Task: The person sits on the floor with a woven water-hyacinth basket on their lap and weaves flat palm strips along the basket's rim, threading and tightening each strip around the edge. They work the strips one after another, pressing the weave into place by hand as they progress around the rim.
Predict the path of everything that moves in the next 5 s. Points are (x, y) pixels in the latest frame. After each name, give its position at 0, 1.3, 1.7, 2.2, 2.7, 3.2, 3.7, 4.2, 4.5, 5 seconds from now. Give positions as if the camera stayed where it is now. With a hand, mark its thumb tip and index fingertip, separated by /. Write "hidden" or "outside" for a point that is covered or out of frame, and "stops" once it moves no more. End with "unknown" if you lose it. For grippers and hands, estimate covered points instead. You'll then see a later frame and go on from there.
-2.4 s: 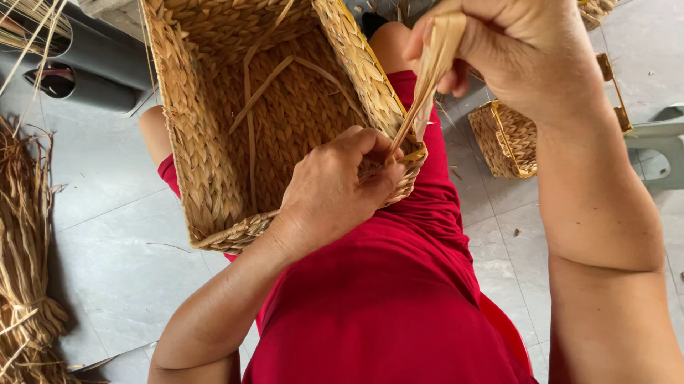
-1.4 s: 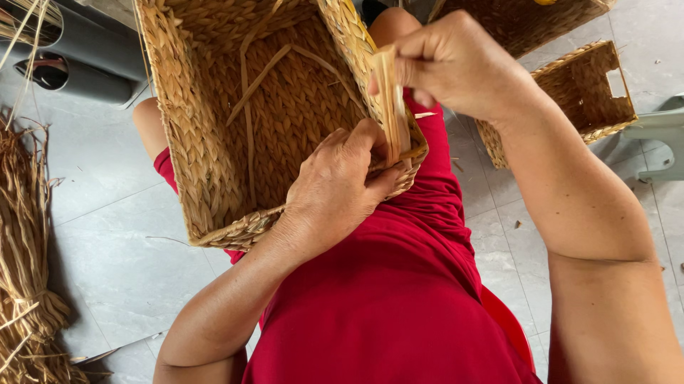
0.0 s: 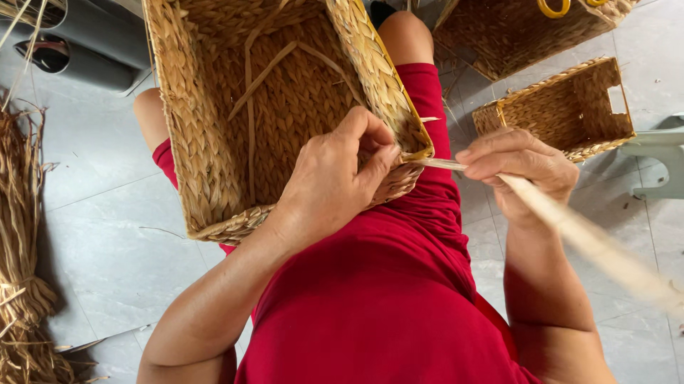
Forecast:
flat pale palm strip: (529, 194) (439, 58) (419, 81) (402, 109) (400, 110) (510, 234) (492, 71) (481, 67) (440, 76) (422, 97)
left hand: (391, 151)/(380, 145) (412, 164)/(397, 156) (404, 174)/(387, 148) (410, 178)/(399, 135) (403, 150)/(389, 150) (408, 149)/(389, 156) (415, 171)/(409, 152) (417, 162)/(406, 155) (413, 170)/(398, 145) (412, 180)/(404, 147)
right hand: (466, 175)/(463, 177) (449, 0)/(442, 6) (434, 49)/(412, 53) (394, 98)/(377, 86) (425, 186)/(428, 178) (458, 202)/(446, 192) (502, 57)/(497, 52) (488, 31)/(464, 23) (435, 50)/(419, 53) (391, 98)/(388, 89)

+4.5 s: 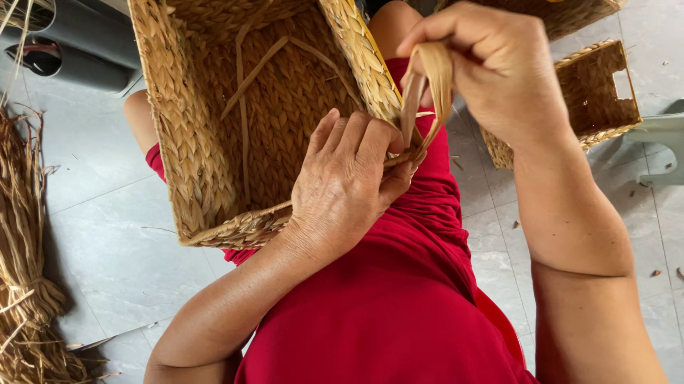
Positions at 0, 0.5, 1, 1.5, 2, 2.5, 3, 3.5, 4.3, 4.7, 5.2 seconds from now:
flat pale palm strip: (433, 69) (416, 91) (407, 115) (517, 196) (532, 191) (460, 48) (483, 65) (418, 116) (401, 104) (400, 112) (494, 191)
left hand: (408, 167)/(391, 143) (407, 177)/(397, 144) (414, 145)/(397, 141) (411, 142)/(390, 151) (405, 179)/(410, 157) (411, 166)/(400, 153) (413, 169)/(394, 155) (404, 179)/(391, 150) (415, 138)/(397, 138) (414, 141)/(394, 146) (415, 144)/(386, 151)
right hand: (427, 42)/(410, 46) (384, 94)/(381, 84) (439, 160)/(442, 144) (527, 221)/(526, 201) (562, 204)/(522, 215) outside (452, 40)/(440, 40) (397, 120)/(370, 106) (409, 171)/(423, 170) (432, 182)/(445, 172) (517, 194)/(515, 178)

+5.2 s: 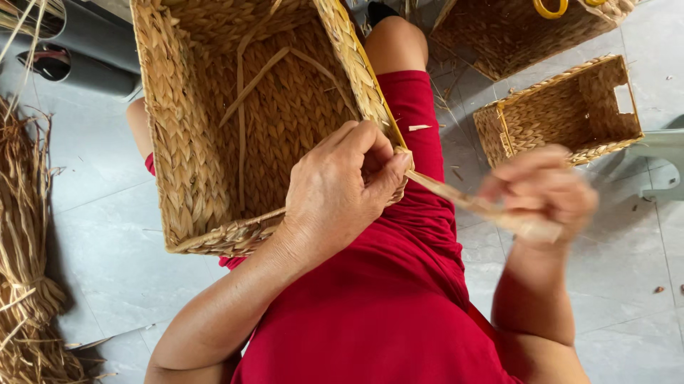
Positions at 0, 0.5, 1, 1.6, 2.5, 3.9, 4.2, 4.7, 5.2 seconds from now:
large woven water-hyacinth basket: (264, 110) (266, 112) (268, 113) (213, 153) (253, 51) (266, 38) (270, 39) (252, 41) (250, 44)
flat pale palm strip: (483, 208) (472, 204) (488, 116) (264, 83) (205, 60) (184, 85) (183, 86) (179, 92) (181, 95)
left hand: (405, 159)/(376, 165) (391, 194)/(391, 172) (382, 204)/(385, 189) (128, 248)/(165, 206) (186, 137)/(165, 119) (213, 125)/(185, 123) (210, 126)/(183, 127) (201, 133)/(179, 131) (205, 134)/(177, 136)
right hand: (504, 212)/(504, 196) (501, 214)/(473, 235) (519, 94)/(486, 131) (266, 30)/(265, 62) (209, 23)/(200, 11) (179, 74)/(174, 69) (180, 82)/(175, 75) (178, 87)/(175, 82) (179, 92)/(177, 88)

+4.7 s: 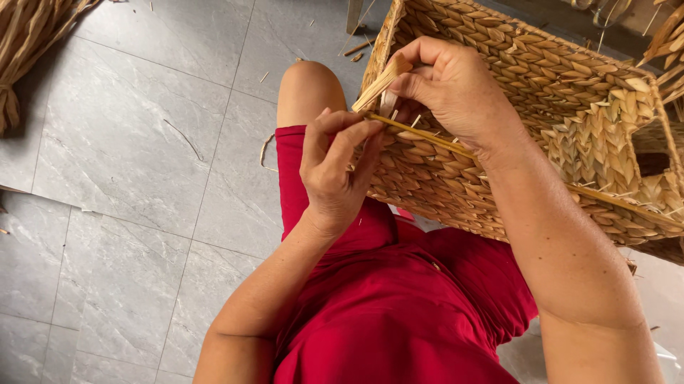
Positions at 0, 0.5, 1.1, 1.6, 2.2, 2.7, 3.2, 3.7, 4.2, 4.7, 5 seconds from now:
flat pale palm strip: (385, 82) (383, 85) (376, 128) (384, 121) (368, 174) (428, 95) (416, 66) (401, 85) (397, 111) (397, 106) (407, 147)
left hand: (377, 134)/(372, 124) (384, 140)/(367, 126) (373, 182)/(364, 174) (362, 118)/(360, 107) (365, 117)/(372, 106) (389, 120)/(387, 107) (382, 115)/(384, 108) (388, 132)/(379, 113) (385, 136)/(381, 115) (385, 96)/(381, 111) (392, 94)/(381, 106)
right hand: (391, 79)/(390, 72) (386, 82)/(384, 76) (385, 91)/(382, 84) (402, 137)/(393, 126) (367, 200)/(361, 204) (467, 59)/(464, 68) (442, 38)/(438, 28) (405, 71)/(403, 66) (403, 111)/(400, 102) (398, 136)/(397, 134) (416, 185)/(420, 185)

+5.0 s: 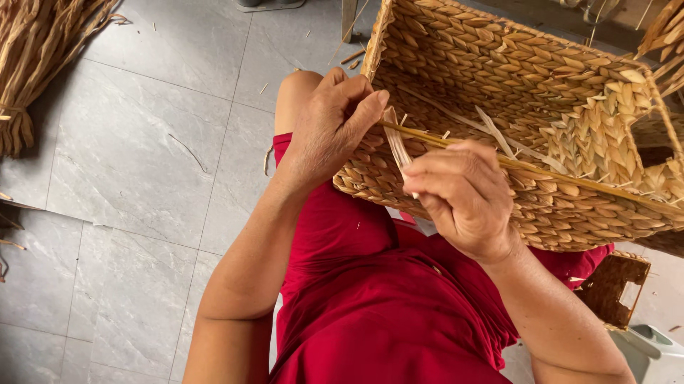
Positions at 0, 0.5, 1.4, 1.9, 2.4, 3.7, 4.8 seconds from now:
flat pale palm strip: (399, 149) (380, 170) (393, 95) (388, 98) (385, 106) (388, 127) (402, 81)
left hand: (383, 98)/(374, 111) (373, 126)/(387, 119) (386, 136)/(379, 112) (375, 137)/(373, 115) (381, 136)/(369, 106) (383, 105)/(374, 106) (397, 113)/(391, 124)
right hand: (410, 187)/(413, 187) (373, 220)/(381, 214) (403, 73)/(402, 67) (400, 82)/(394, 75) (398, 98)/(389, 91) (394, 146)/(390, 147) (422, 85)/(402, 70)

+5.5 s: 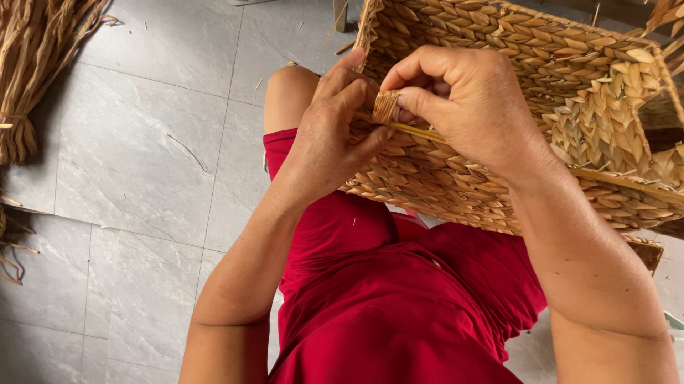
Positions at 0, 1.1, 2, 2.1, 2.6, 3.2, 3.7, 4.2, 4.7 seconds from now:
flat pale palm strip: (386, 106) (394, 123) (415, 146) (416, 132) (406, 101) (401, 117) (402, 124) (411, 127) hidden
left hand: (390, 133)/(381, 103) (389, 103)/(382, 107) (376, 125)/(385, 121) (369, 128)/(382, 119) (406, 113)/(396, 106) (398, 138)/(390, 115) (391, 143)/(391, 113) (399, 109)/(396, 111) (359, 128)/(371, 116)
right hand: (403, 91)/(392, 84) (398, 137)/(399, 129) (419, 154)/(428, 150) (423, 128)/(433, 131) (423, 100)/(404, 92) (413, 111)/(407, 100) (414, 123)/(412, 114) (424, 145)/(422, 126) (386, 147)/(395, 144)

